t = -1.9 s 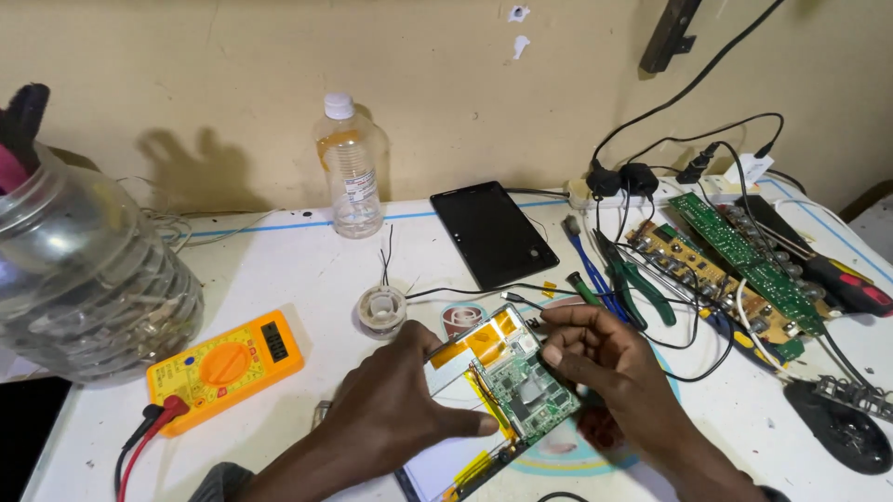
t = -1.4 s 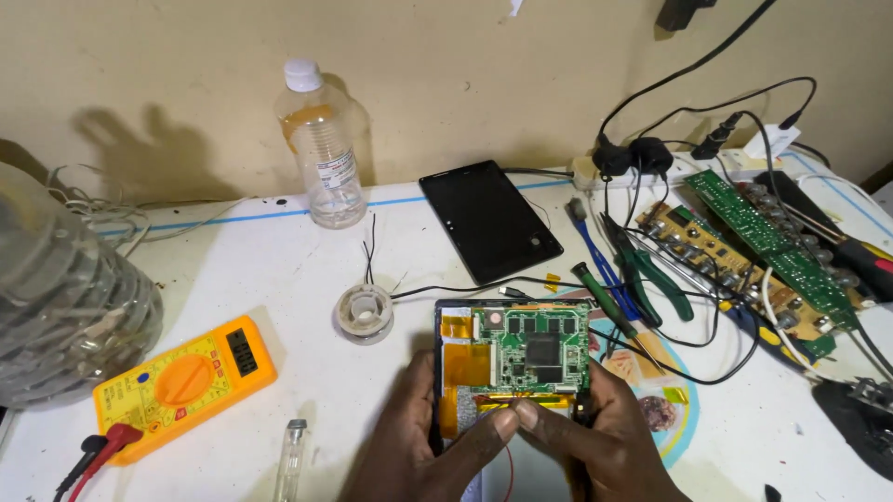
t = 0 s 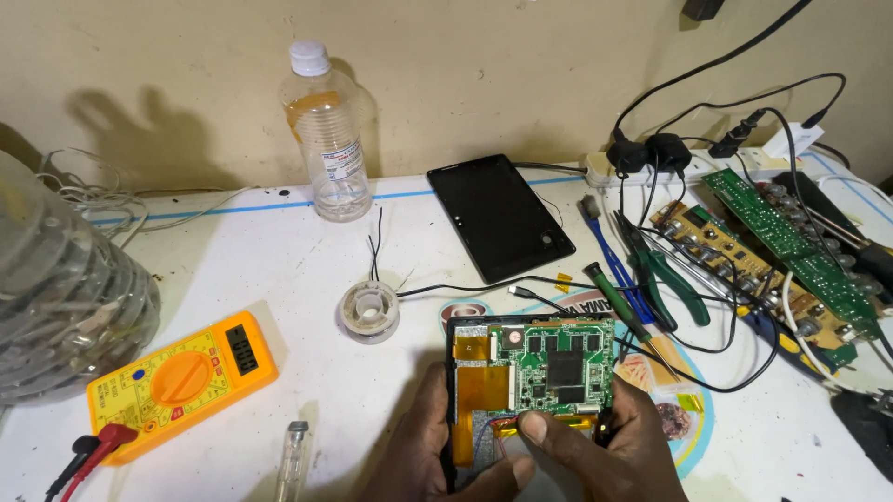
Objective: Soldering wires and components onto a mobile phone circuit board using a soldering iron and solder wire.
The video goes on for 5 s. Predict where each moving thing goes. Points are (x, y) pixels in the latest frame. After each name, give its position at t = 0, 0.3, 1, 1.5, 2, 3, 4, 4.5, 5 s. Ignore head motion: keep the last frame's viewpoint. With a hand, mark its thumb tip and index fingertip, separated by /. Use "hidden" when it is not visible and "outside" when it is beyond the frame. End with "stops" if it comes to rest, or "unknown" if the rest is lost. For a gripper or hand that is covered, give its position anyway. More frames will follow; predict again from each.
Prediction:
opened tablet with exposed circuit board and battery: (529, 416) (530, 419) (525, 420) (528, 421) (565, 394) (553, 410) (533, 431) (514, 415) (491, 419)
left hand: (532, 446)/(506, 356) (505, 435)/(507, 361) (489, 427)/(503, 366) (499, 447)/(508, 344) outside/(527, 373) (509, 413)/(527, 374) (525, 412)/(546, 345) (492, 383)/(507, 344) (484, 375)/(472, 329)
right hand: (530, 413)/(534, 381) (528, 409)/(528, 378) (516, 410)/(523, 352) (516, 410)/(526, 354) (565, 375)/(576, 341) (542, 381)/(554, 328) (562, 361)/(547, 349) (588, 334)/(554, 349) (604, 262)/(569, 230)

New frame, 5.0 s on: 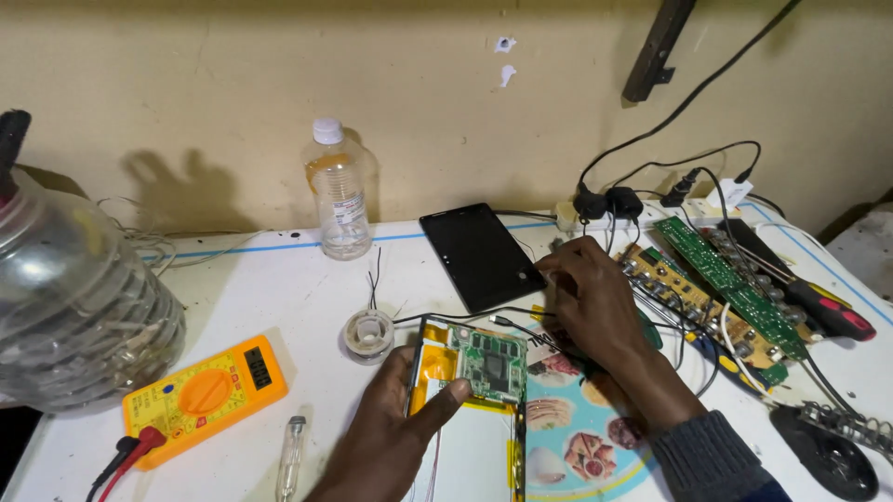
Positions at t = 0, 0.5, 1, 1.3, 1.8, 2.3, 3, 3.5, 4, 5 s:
opened tablet with exposed circuit board and battery: (469, 413) (465, 426) (467, 432) (464, 450) stops
black tablet back cover: (483, 257) (494, 260) (513, 268) (440, 373) (391, 358) (336, 397) stops
left hand: (463, 377)/(455, 345) (472, 428)/(434, 342) (462, 396)/(385, 295) (433, 417)/(429, 368) (309, 366)/(388, 370) (484, 418)/(494, 415) (484, 425)/(487, 433) (485, 422)/(488, 431) (481, 428)/(482, 438) (420, 416)/(426, 434)
right hand: (568, 292)/(538, 266) (545, 266)/(541, 261) (596, 285)/(596, 279) (529, 379)/(526, 375) (532, 390)/(516, 384) (498, 412)/(515, 387) (500, 406)/(541, 395) (499, 417)/(539, 403) (501, 414)/(496, 405) (443, 457)/(427, 450)

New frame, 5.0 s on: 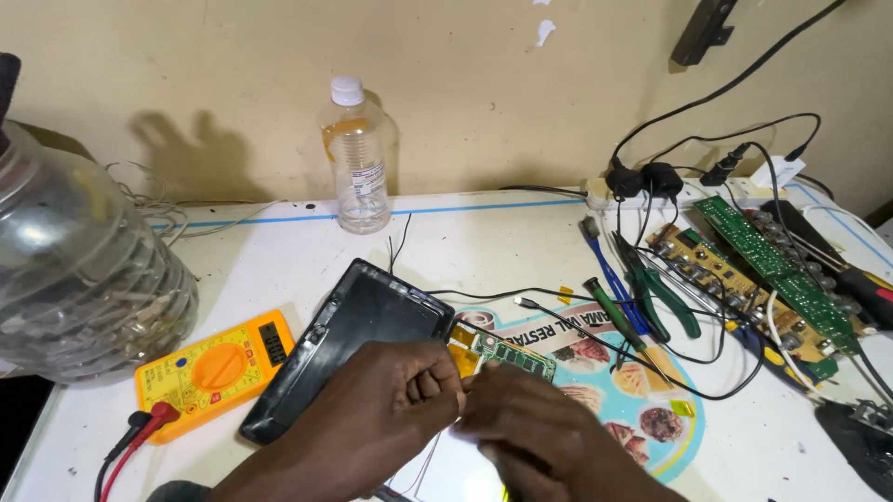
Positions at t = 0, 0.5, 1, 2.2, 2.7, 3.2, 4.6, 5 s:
spool of solder wire: (374, 307) (374, 307) (374, 307) (374, 307) (327, 315) (327, 287) (417, 390) (420, 406)
soldering iron with translucent glowing handle: hidden hidden hidden hidden hidden (891, 418) (549, 388) (628, 361)
left hand: (449, 398)/(455, 417) (467, 400)/(463, 415) (461, 413)/(464, 424) (299, 299)/(331, 289) (343, 338)/(360, 287) (377, 307)/(365, 245) (466, 393)/(455, 362) (454, 421)/(451, 386)
right hand: (475, 442)/(458, 434) (533, 400)/(516, 386) (504, 412)/(498, 397) unknown

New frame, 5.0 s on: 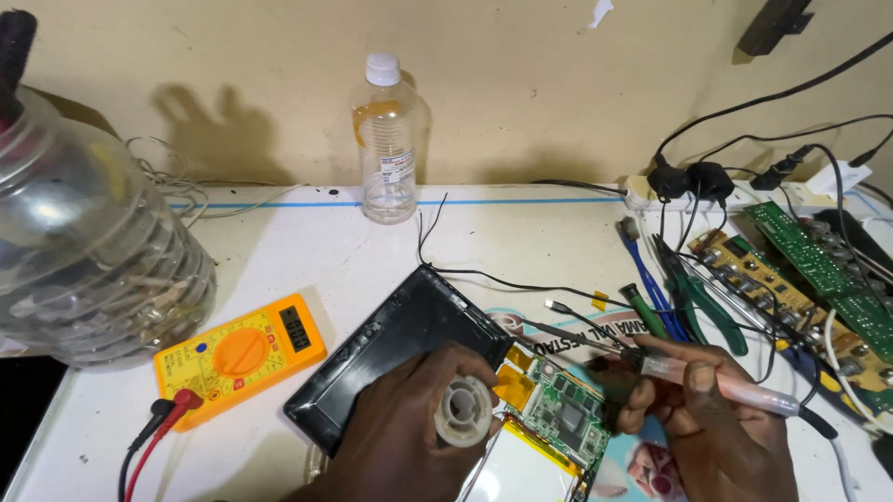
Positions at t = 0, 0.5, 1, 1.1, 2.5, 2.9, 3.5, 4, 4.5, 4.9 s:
spool of solder wire: (463, 410) (463, 409) (466, 413) (470, 415) (472, 418) stops
soldering iron with translucent glowing handle: (677, 371) (681, 390) (701, 380) (721, 383) (687, 418) stops
left hand: (491, 423)/(489, 386) (487, 422)/(495, 384) (486, 420)/(506, 379) (488, 433)/(509, 377) (485, 449)/(506, 380) (476, 449)/(507, 374) stops
right hand: (701, 365)/(648, 337) (675, 400)/(667, 380) (716, 403)/(694, 355) (724, 390)/(705, 369) (672, 404)/(676, 413) (675, 402)/(675, 406) (679, 400)/(671, 406) (673, 406)/(668, 409) (674, 411)/(672, 409) (672, 401)/(662, 417)

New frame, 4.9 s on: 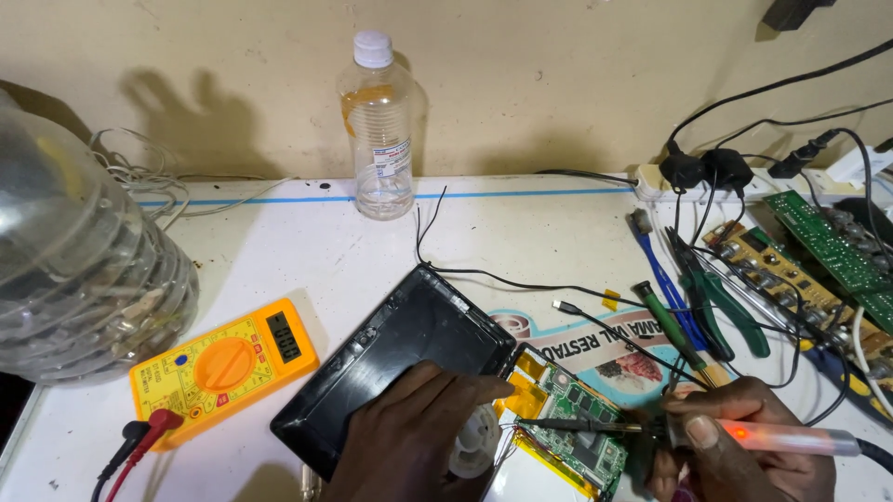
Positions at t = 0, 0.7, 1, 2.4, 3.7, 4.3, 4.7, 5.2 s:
spool of solder wire: (473, 439) (302, 286) (309, 295) stops
soldering iron with translucent glowing handle: (705, 434) (841, 370) (805, 382) (595, 427) (703, 437) (698, 438) (699, 439) (706, 438)
left hand: (474, 463)/(510, 391) (342, 299)/(310, 247) (470, 389)/(448, 366) (536, 468)/(535, 469) (486, 445)/(492, 453) (496, 426)/(486, 450) (491, 435)/(483, 451) (493, 434)/(488, 451)
right hand: (685, 415)/(673, 429) (845, 359)/(826, 348) (798, 379)/(777, 364) (560, 451)/(549, 392) (709, 419)/(695, 404) (698, 421)/(693, 425) (700, 420)/(699, 422) (711, 418)/(702, 409)

